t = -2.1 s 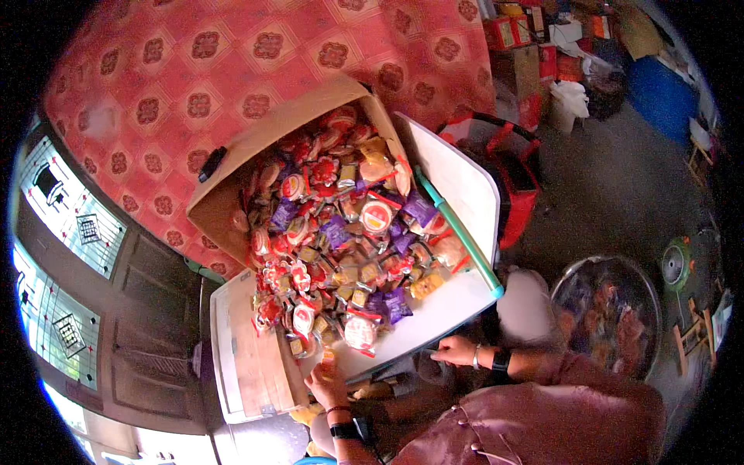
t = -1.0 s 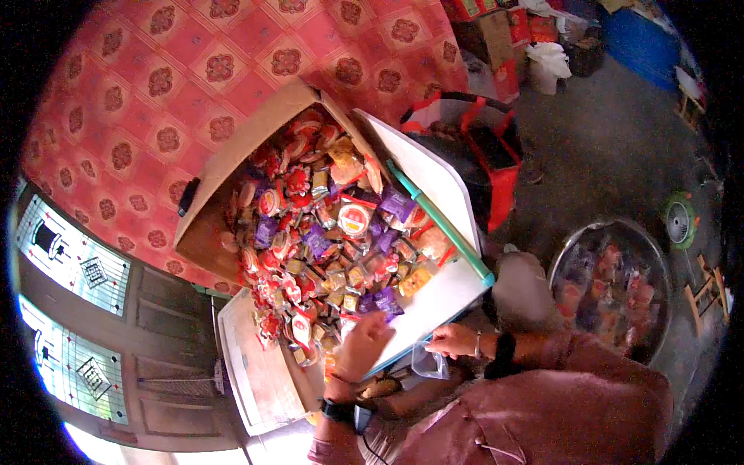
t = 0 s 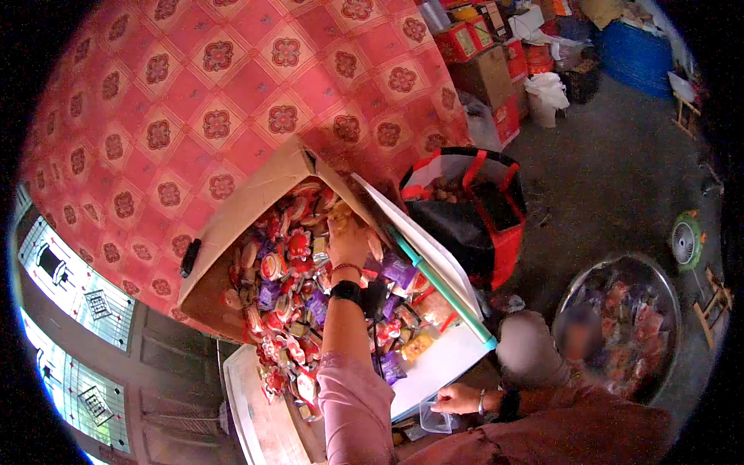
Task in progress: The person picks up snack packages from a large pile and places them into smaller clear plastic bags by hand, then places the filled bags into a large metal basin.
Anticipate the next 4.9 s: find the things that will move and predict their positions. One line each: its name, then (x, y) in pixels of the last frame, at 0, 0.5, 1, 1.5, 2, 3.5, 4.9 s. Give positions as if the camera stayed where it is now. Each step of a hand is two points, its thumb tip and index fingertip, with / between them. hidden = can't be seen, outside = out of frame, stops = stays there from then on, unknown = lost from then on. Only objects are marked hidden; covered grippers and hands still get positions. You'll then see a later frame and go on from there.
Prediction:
yellow wrapped cake with red label: (341, 216) (335, 234) (379, 403) (422, 424) (429, 424) hidden (417, 427)
left hand: (360, 230)/(352, 213) (336, 241)/(330, 247) (364, 404)/(364, 408) (426, 432)/(411, 429) (428, 427)/(419, 433) (432, 423)/(424, 419) (422, 434)/(425, 427)
right hand: (433, 409)/(442, 407) (434, 409)/(442, 406) (431, 410)/(440, 410) (434, 407)/(444, 408) (434, 409)/(441, 407) (426, 433)/(431, 428) (437, 411)/(439, 396)

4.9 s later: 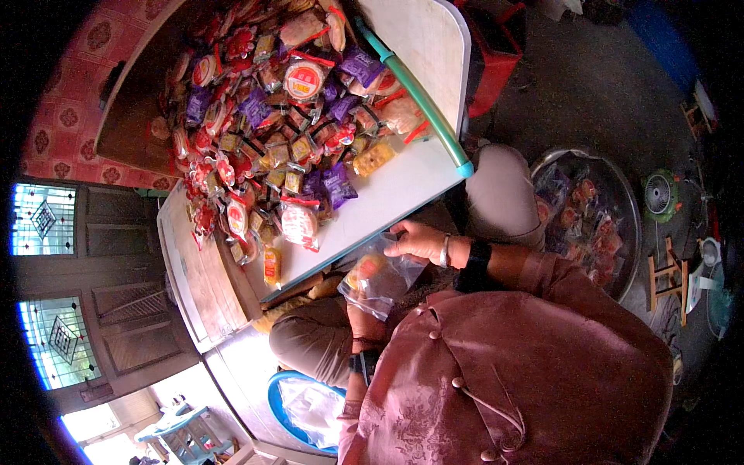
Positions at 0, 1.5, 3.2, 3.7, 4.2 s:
clear plastic zip bag: (379, 277) (391, 276) (385, 261) (385, 259) (388, 275)
yellow wrapped cake with red label: (365, 271) (375, 276) hidden (389, 254) hidden
left hand: (371, 281)/(373, 272) (379, 281)/(380, 269) (378, 276)/(386, 275) (382, 276)/(387, 275) (303, 272)/(288, 270)
right hand: (389, 252)/(390, 234) (399, 257)/(391, 234) (383, 295)/(390, 290) (383, 294)/(387, 291) (390, 266)/(391, 261)

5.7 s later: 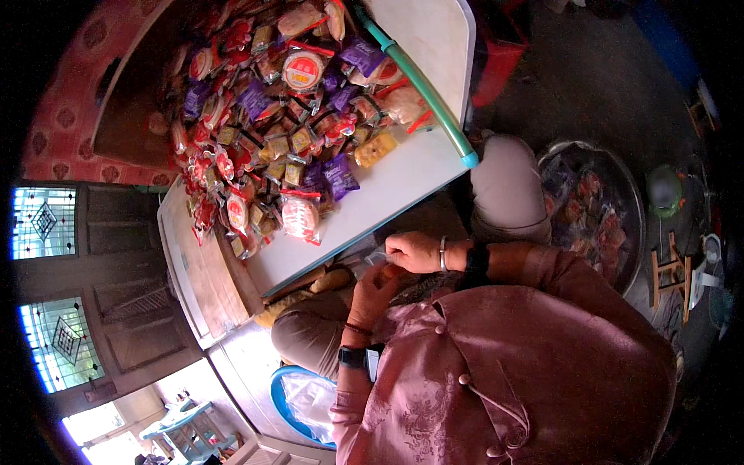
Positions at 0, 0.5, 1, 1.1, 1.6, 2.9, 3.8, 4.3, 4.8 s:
clear plastic zip bag: (379, 260) (395, 241) (395, 241) (393, 239) (394, 261) (396, 256) (396, 238) (386, 254) (371, 262)
yellow wrapped cake with red label: (374, 149) (374, 149) (374, 149) (374, 149) (374, 149) (364, 230) (381, 257) (388, 266) (393, 270)
left hand: (395, 277)/(388, 267) (402, 287)/(399, 284) (403, 261)/(404, 251) (399, 268)/(399, 257) (363, 229)/(363, 214) (358, 239)/(372, 237) (388, 264)/(391, 267) (401, 278)/(402, 275) (395, 272)/(400, 271)
right hand: (390, 257)/(393, 254) (386, 273)/(391, 269) (386, 277)/(392, 273) (381, 277)/(388, 272) (391, 253)/(397, 252) (393, 247)/(400, 246) (390, 264)/(397, 259) (390, 260)/(395, 257) (396, 277)/(397, 262)

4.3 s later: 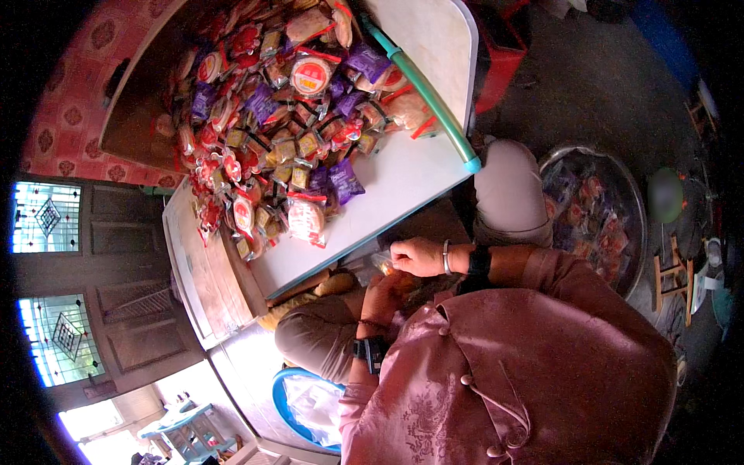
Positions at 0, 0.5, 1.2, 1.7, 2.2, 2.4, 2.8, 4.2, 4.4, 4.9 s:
clear plastic zip bag: (389, 258) (374, 267) (398, 287) (374, 277) (364, 273) (362, 269) (373, 269) (364, 263) (361, 265) (372, 263)
yellow wrapped cake with red label: hidden hidden hidden (363, 260) (347, 265) (343, 254) (350, 257) (338, 259) (335, 262) (349, 258)
yellow wrapped cake with red label: hidden hidden hidden (358, 281) (353, 285) (346, 279) (357, 279) (346, 279) (342, 281) (355, 280)
yellow wrapped cake with red label: (391, 271) (395, 275) (403, 281) (392, 278) (395, 268) (390, 265) (394, 262) (385, 260) (383, 260) (390, 259)
left hand: (404, 283)/(405, 279) (398, 277)/(403, 275) (377, 274)/(399, 267) (374, 281)/(387, 268) (377, 283)/(372, 261) (362, 279)/(370, 259) (380, 280)/(388, 263) (374, 272)/(377, 261) stops
right hand: (393, 265)/(398, 261) (399, 281)/(399, 267) (416, 275)/(409, 270) (411, 279)/(388, 254) (407, 272)/(391, 259) (407, 264)/(399, 260) (406, 269)/(405, 264) (411, 255)/(399, 243) (405, 258)/(396, 250) (398, 247)/(396, 250)

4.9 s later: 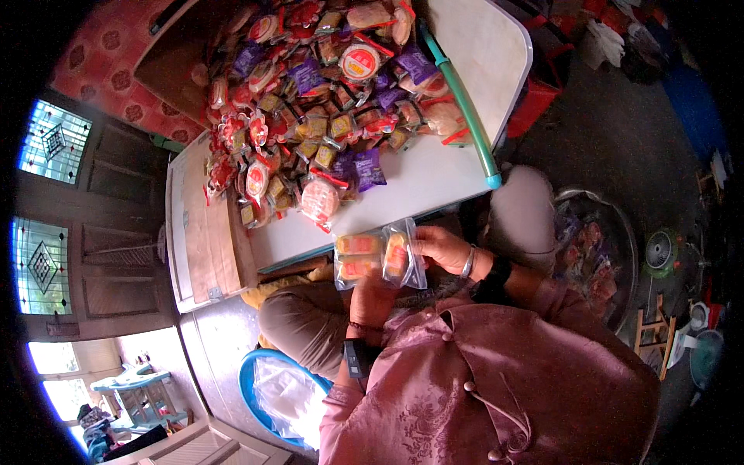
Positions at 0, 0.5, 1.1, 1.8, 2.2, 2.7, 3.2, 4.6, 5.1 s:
clear plastic zip bag: (378, 256) (381, 260) (381, 251) (408, 250) (560, 208) (627, 275) (581, 306) (582, 246) (582, 246)
yellow wrapped cake with red label: (356, 245) (359, 240) (352, 238) (378, 233) (503, 174) hidden hidden hidden hidden
yellow wrapped cake with red label: (357, 269) (358, 265) (356, 263) (382, 258) (495, 198) hidden hidden hidden hidden
yellow wrapped cake with red label: (395, 256) (395, 263) (392, 249) (415, 245) (525, 194) (624, 267) hidden hidden hidden
left hand: (373, 266)/(384, 256) (367, 268)/(376, 254) (369, 269)/(376, 257) (357, 263)/(371, 253) (361, 262)/(374, 247) (367, 265)/(378, 256) (370, 272)/(379, 261) (403, 284)/(405, 275) (384, 273)/(388, 268)
right hand: (409, 243)/(405, 247) (408, 258)/(399, 250) (424, 219)/(404, 230) (418, 245)/(409, 247) (536, 203)/(513, 202) (630, 268)/(625, 262) (581, 297)/(577, 297) (490, 189)/(485, 193) (433, 231)/(435, 235)

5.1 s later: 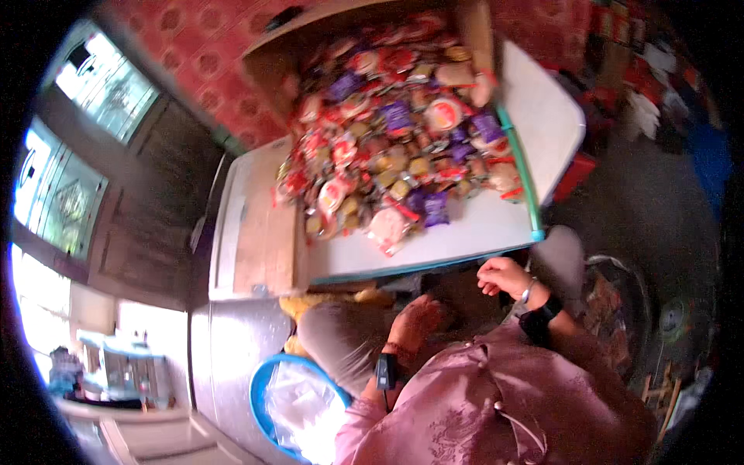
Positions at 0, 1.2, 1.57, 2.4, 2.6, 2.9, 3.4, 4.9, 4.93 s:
empty clear plastic zip bag: hidden hidden hidden hidden hidden (285, 390) (291, 347) (453, 283) (452, 283)
left hand: (425, 307)/(429, 303) (303, 391)/(311, 406) (295, 404)/(291, 404) (286, 399)/(283, 396) (297, 396)/(290, 388) (311, 402)/(307, 400) (284, 340)/(282, 344) (453, 294)/(453, 297) (453, 295)/(453, 297)
right hand: (480, 274)/(480, 277) (462, 284)/(465, 286) (455, 282)/(456, 282) (473, 293)/(461, 278) (470, 290)/(462, 279) (463, 283)/(465, 284) (453, 296)/(451, 292) (451, 287)/(449, 293) (451, 287)/(449, 293)

